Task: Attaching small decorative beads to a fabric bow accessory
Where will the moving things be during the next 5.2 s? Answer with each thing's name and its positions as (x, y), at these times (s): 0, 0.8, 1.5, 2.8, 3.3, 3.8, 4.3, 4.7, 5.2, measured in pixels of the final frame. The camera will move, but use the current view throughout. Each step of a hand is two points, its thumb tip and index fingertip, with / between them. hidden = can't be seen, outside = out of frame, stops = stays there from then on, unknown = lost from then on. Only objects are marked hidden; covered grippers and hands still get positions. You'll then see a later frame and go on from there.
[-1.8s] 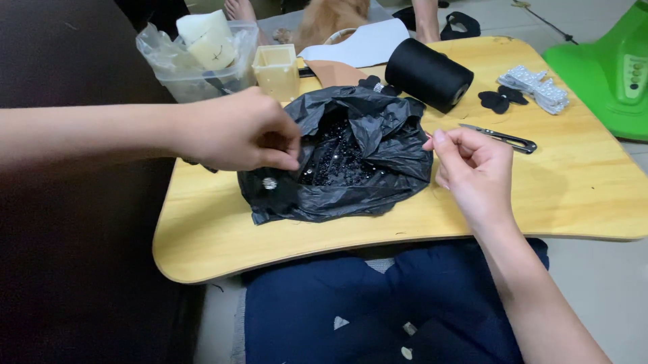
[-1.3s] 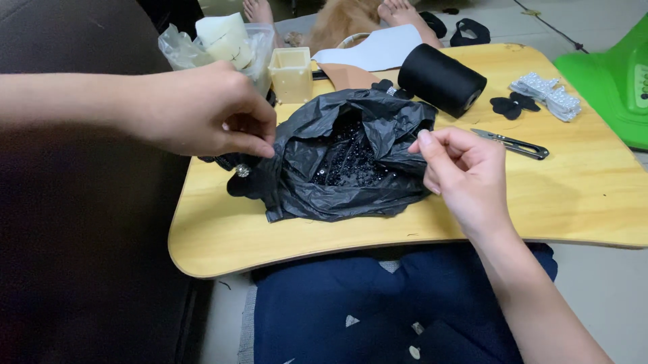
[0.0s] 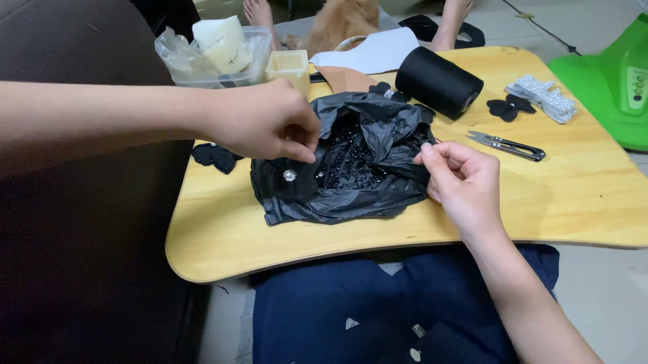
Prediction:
black fabric bow with rhinestone center: (290, 176) (277, 173) (308, 170) (336, 183) (341, 189) (340, 189) (339, 195) (295, 197) (287, 186)
left hand: (303, 162)/(298, 161) (294, 160)/(287, 156) (315, 149)/(313, 154) (340, 157)/(339, 160) (346, 163)/(345, 165) (348, 164)/(344, 165) (349, 171)/(346, 171) (304, 170)/(299, 173) (295, 154)/(295, 160)
right hand: (427, 150)/(420, 163) (427, 148)/(415, 159) (490, 135)/(477, 146) (383, 161)/(369, 159) (437, 124)/(418, 139) (377, 172)/(377, 171) (381, 161)/(393, 181) (348, 184)/(342, 178) (347, 181)/(337, 167)

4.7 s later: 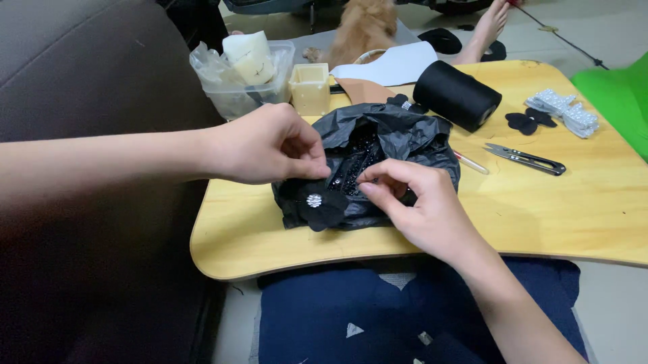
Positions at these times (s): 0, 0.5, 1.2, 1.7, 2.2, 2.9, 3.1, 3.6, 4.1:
black fabric bow with rhinestone center: (314, 200) (307, 189) (330, 205) (298, 166) (297, 155) (346, 166) (378, 190) (346, 184) (324, 172)
left hand: (323, 175)/(318, 178) (316, 159)/(315, 166) (335, 182)/(327, 186) (306, 149)/(302, 151) (308, 139)/(302, 141) (355, 143)/(352, 145) (379, 162)/(381, 168) (362, 160)/(354, 163) (330, 153)/(326, 154)
right hand: (366, 190)/(360, 184) (364, 186)/(355, 173) (357, 173)/(365, 122) (395, 163)/(390, 178) (406, 154)/(401, 170) (455, 138)/(450, 135) (382, 173)/(392, 129) (435, 147)/(431, 168) (432, 154)/(429, 172)

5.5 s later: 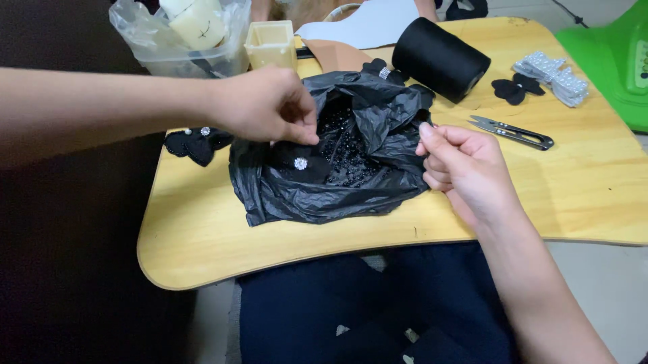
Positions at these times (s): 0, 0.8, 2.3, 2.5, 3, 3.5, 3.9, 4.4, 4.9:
black fabric bow with rhinestone center: (301, 164) (300, 167) (263, 189) (237, 185) (233, 184) (186, 179) (212, 176) (260, 201) (277, 181)
left hand: (305, 144)/(301, 145) (299, 149)/(295, 151) (259, 159)/(245, 164) (238, 150)/(225, 157) (245, 148)/(233, 152) (209, 143)/(198, 145) (235, 137)/(227, 136) (270, 163)/(262, 165) (283, 150)/(279, 151)
right hand: (428, 128)/(424, 151) (427, 133)/(426, 154) (538, 103)/(518, 119) (508, 106)/(498, 116) (508, 106)/(492, 119) (466, 110)/(460, 128) (489, 103)/(479, 123) (522, 102)/(507, 124) (499, 106)/(491, 119)

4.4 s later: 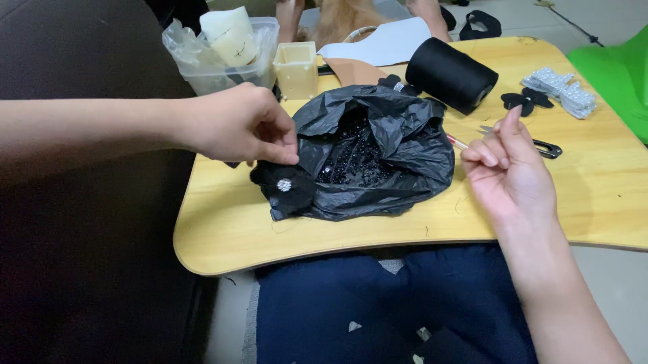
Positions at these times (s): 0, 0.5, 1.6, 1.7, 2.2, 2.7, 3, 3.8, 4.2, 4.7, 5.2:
black fabric bow with rhinestone center: (283, 185) (298, 172) (268, 224) stops
thin sewing needle with thread: hidden hidden hidden (361, 165) (354, 171) (355, 171) (353, 171) (346, 172) stops
left hand: (289, 164)/(281, 166) (300, 153)/(297, 154) (304, 197)/(304, 170) (308, 199)/(319, 176) (312, 209)/(322, 201) (333, 173)/(343, 158) (323, 221)/(334, 180) (308, 168)/(300, 163) (305, 171)/(294, 166) stops
right hand: (523, 108)/(510, 129) (501, 112)/(494, 125) (375, 168)/(372, 164) (371, 169)/(364, 168) (370, 177)/(361, 177) (370, 177)/(363, 174) (366, 179)/(352, 163) (358, 176)/(354, 177) stops

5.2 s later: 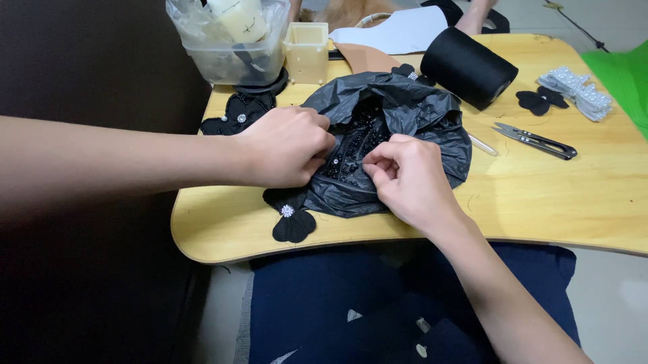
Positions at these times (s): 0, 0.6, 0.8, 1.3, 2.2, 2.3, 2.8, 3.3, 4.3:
thin sewing needle with thread: (359, 163) (369, 161) (372, 160) (380, 159) (363, 170) (362, 169) (355, 169) (357, 169) (364, 169)
left hand: (315, 161)/(304, 155) (322, 164)/(320, 163) (320, 157)/(329, 166) (320, 166)/(338, 160) (317, 178)/(327, 173) (317, 176)/(323, 171) (316, 178)/(324, 177) (316, 177)/(327, 177) (316, 178)/(331, 177)
right hand: (372, 168)/(367, 167) (368, 169)/(353, 163) (381, 161)/(375, 160) (396, 166)/(393, 160) (377, 173)/(373, 174) (375, 172)/(372, 172) (371, 176)/(367, 177) (369, 176)/(363, 175) (377, 174)/(373, 177)

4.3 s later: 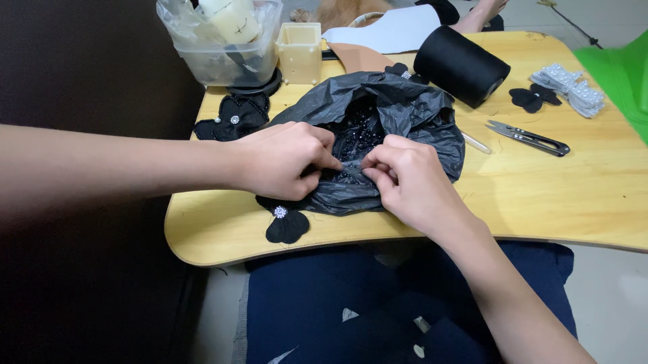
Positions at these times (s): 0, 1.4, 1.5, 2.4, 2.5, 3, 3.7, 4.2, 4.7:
thin sewing needle with thread: (357, 168) (373, 140) (376, 141) (384, 146) (385, 147) (373, 152) (394, 138) (396, 131) (408, 124)
left hand: (310, 177)/(325, 176) (306, 175)/(325, 173) (306, 176)/(325, 175) (289, 179)/(292, 183) (294, 183)/(296, 185) (312, 187)/(310, 188) (319, 166)/(312, 167) (316, 142)/(310, 147) (363, 137)/(348, 143)
right hand: (371, 173)/(367, 175) (385, 148)/(380, 144) (388, 147)/(383, 142) (398, 153)/(393, 144) (396, 154)/(392, 146) (383, 160)/(380, 153) (402, 144)/(404, 133) (400, 133)/(404, 123) (410, 126)/(412, 115)

